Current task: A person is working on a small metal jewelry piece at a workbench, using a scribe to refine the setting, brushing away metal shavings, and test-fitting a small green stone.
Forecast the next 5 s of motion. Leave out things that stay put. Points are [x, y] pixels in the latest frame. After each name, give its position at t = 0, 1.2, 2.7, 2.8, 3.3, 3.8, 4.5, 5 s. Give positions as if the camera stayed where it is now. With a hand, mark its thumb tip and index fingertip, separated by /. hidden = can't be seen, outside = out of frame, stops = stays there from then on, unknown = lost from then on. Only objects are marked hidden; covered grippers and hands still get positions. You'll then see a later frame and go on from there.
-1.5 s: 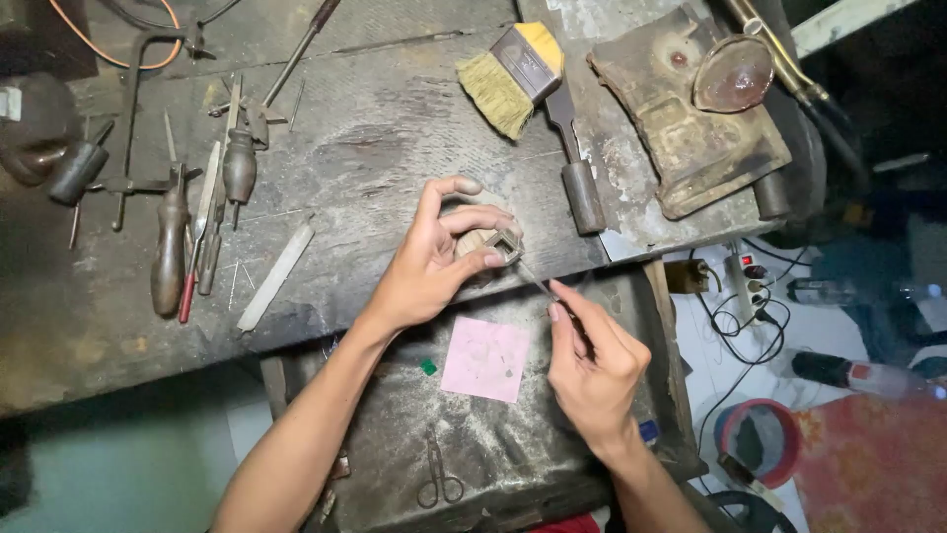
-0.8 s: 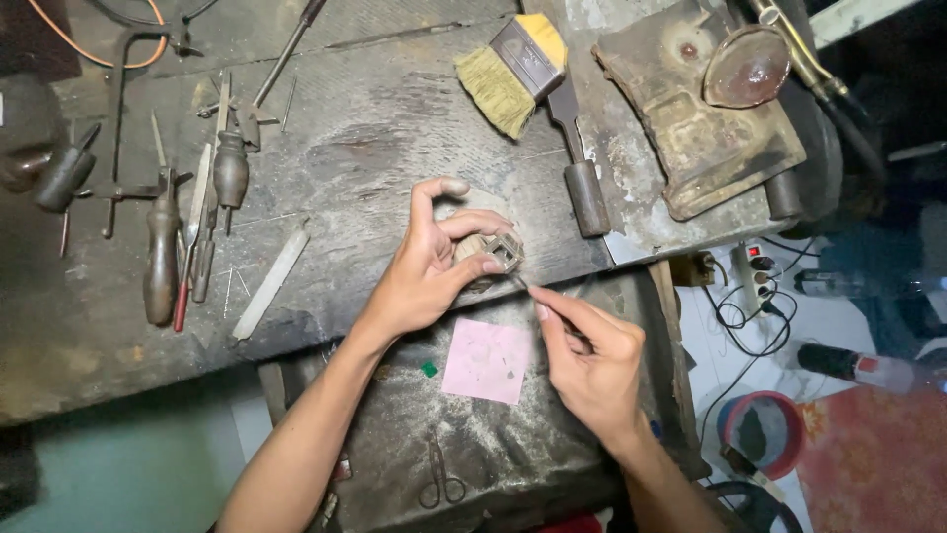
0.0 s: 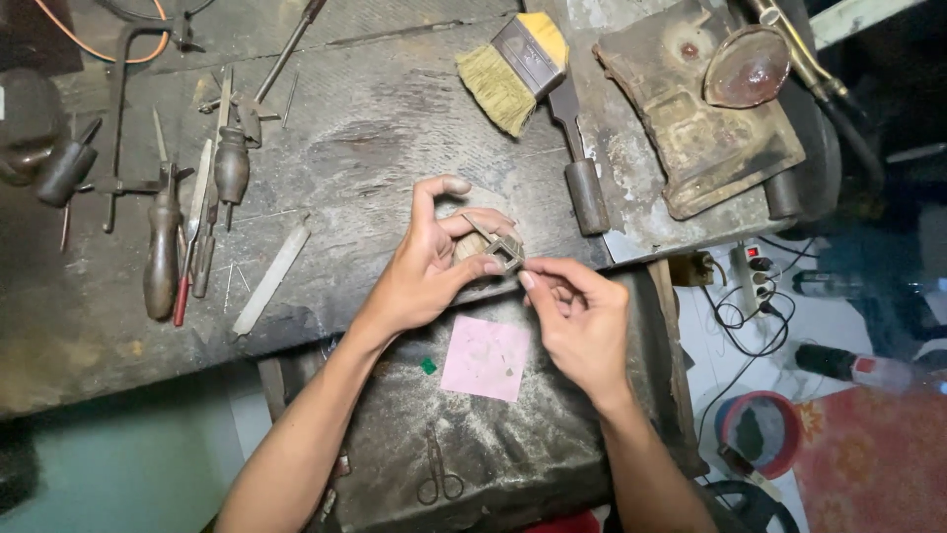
thin metal needle file: [515, 262] [537, 292] [526, 288] [532, 292] [535, 300] [528, 291] [514, 275] [515, 274]
right hand: [526, 275]/[522, 258] [546, 303]/[536, 292] [534, 299]/[529, 281] [542, 301]/[537, 285] [541, 310]/[538, 294] [534, 300]/[531, 284] [528, 288]/[525, 277] [531, 291]/[525, 276]

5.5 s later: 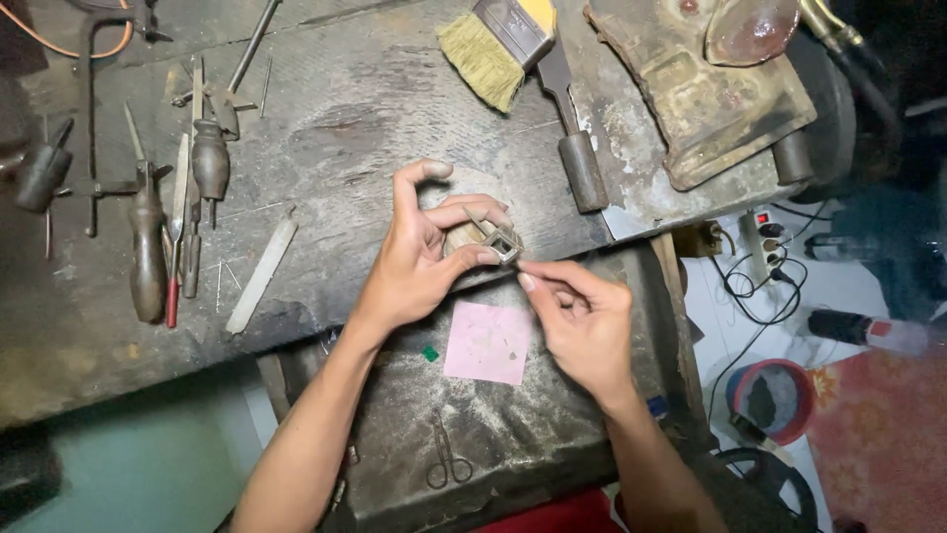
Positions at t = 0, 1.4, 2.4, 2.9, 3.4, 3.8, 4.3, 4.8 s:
thin metal needle file: [512, 262] [506, 246] [508, 246] [511, 253] [515, 257] [537, 282] stops
right hand: [529, 280]/[522, 265] [526, 262]/[516, 257] [526, 260]/[518, 252] [527, 267]/[521, 258] [527, 267]/[523, 258] [549, 299]/[543, 289] stops

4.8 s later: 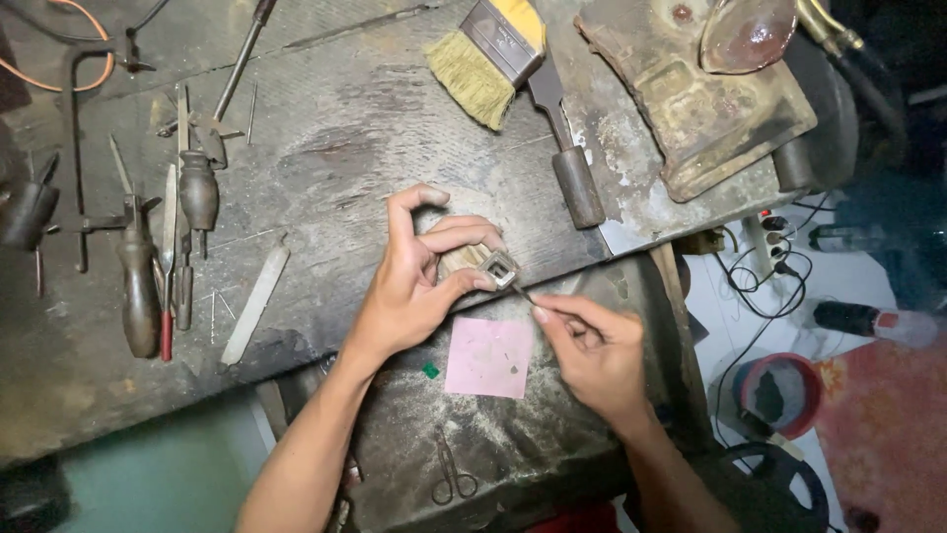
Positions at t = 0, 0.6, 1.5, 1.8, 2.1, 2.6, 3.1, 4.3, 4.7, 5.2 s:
thin metal needle file: [530, 301] [514, 283] [522, 294] [525, 308] [500, 273] [503, 272] [501, 275] [518, 297] [495, 269] [496, 273]
right hand: [540, 315]/[535, 305] [522, 294]/[518, 283] [530, 303]/[526, 289] [533, 319]/[530, 303] [511, 287]/[508, 275] [514, 288]/[513, 275] [515, 292]/[514, 280] [531, 310]/[522, 299] [514, 284]/[503, 278] [515, 296]/[507, 286]

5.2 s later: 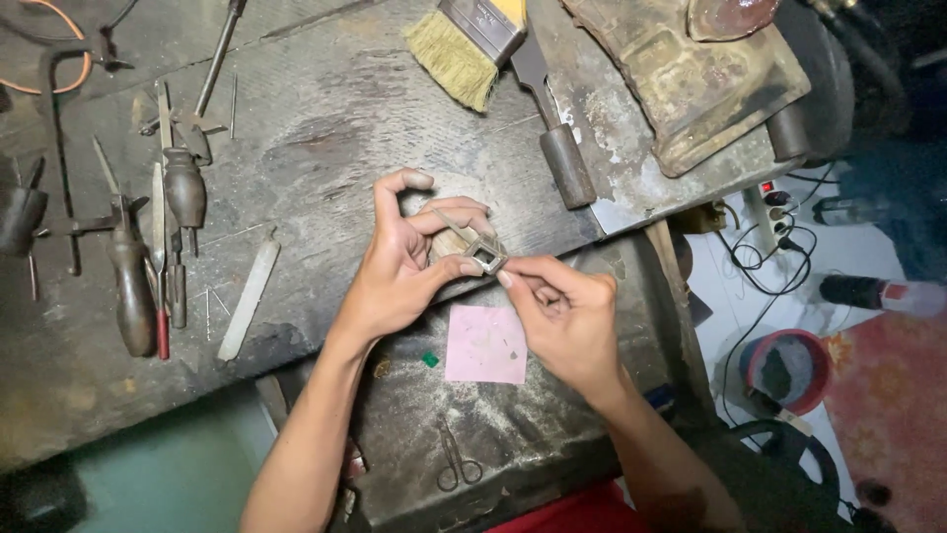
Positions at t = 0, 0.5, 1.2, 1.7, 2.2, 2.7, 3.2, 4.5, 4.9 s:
thin metal needle file: [488, 256] [489, 251] [489, 248] [512, 270] [518, 272] [516, 279] [514, 279] [519, 294] [510, 281]
left hand: [481, 267]/[431, 191] [485, 270]/[435, 183] [486, 264]/[440, 171] [489, 263]/[443, 182] [482, 257]/[439, 192] stops
right hand: [508, 278]/[500, 269] [508, 268]/[500, 260] [511, 267]/[499, 270] [529, 282]/[519, 276] [528, 295]/[522, 280] [523, 296]/[518, 281] [528, 297]/[517, 287] [527, 316]/[520, 299] [514, 300]/[509, 281]

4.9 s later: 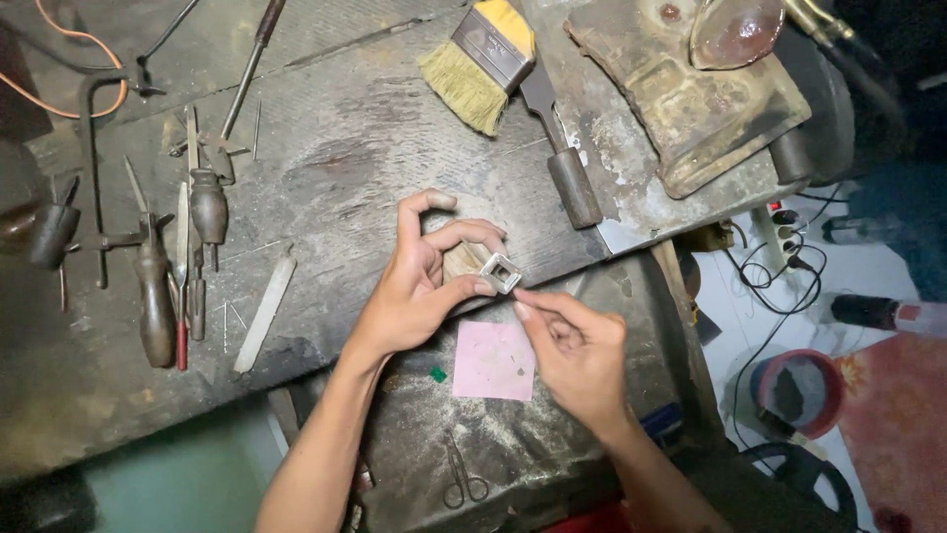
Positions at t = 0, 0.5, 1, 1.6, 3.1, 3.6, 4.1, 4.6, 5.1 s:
thin metal needle file: [516, 298] [516, 301] [523, 314] [524, 319] [499, 282] [499, 282] [501, 283] [508, 295] [516, 304]
right hand: [521, 317]/[515, 297] [523, 322]/[518, 303] [530, 335]/[526, 318] [526, 338]/[524, 321] [510, 298]/[509, 296] [511, 295]/[509, 296] [511, 298]/[509, 294] [514, 311]/[511, 296] [521, 327]/[517, 306]

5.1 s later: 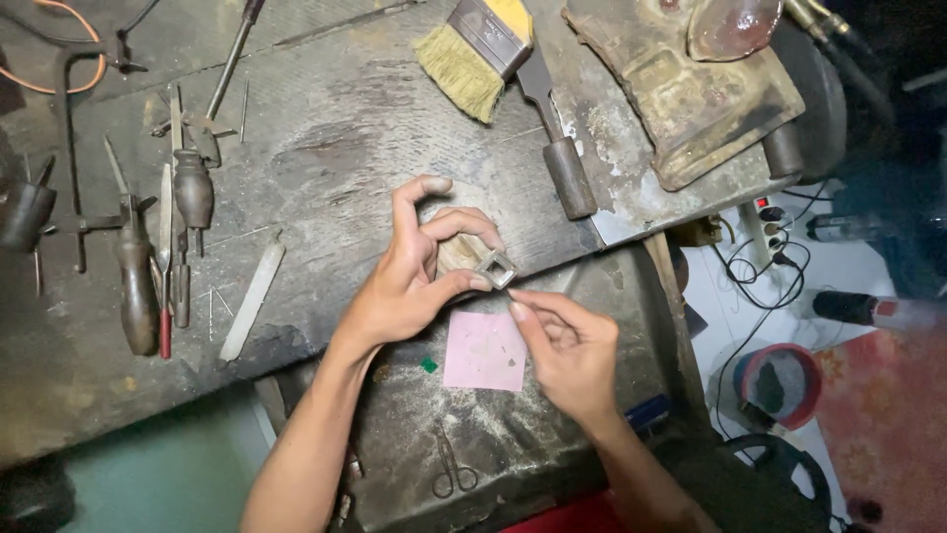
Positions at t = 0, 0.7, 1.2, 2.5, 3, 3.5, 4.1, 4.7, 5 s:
square silver ring setting: [497, 269] [498, 273] [495, 273] [495, 272] [497, 273] [496, 271] [499, 271] [482, 259] [457, 248]
thin metal needle file: [509, 293] [513, 291] [508, 288] [520, 318] [520, 317] [517, 304] [505, 277] [538, 314] [545, 321]
left hand: [487, 274]/[451, 200] [485, 273]/[457, 198] [486, 276]/[456, 201] [488, 277]/[451, 201] [489, 278]/[453, 203] [490, 277]/[453, 205] [491, 278]/[454, 201] [482, 264]/[499, 245] [468, 252]/[459, 239]
right hand: [514, 317]/[510, 295] [517, 307]/[516, 290] [512, 308]/[511, 291] [527, 337]/[524, 317] [524, 335]/[519, 321] [521, 324]/[519, 307] [510, 286]/[509, 280] [557, 345]/[556, 314] [571, 340]/[564, 313]

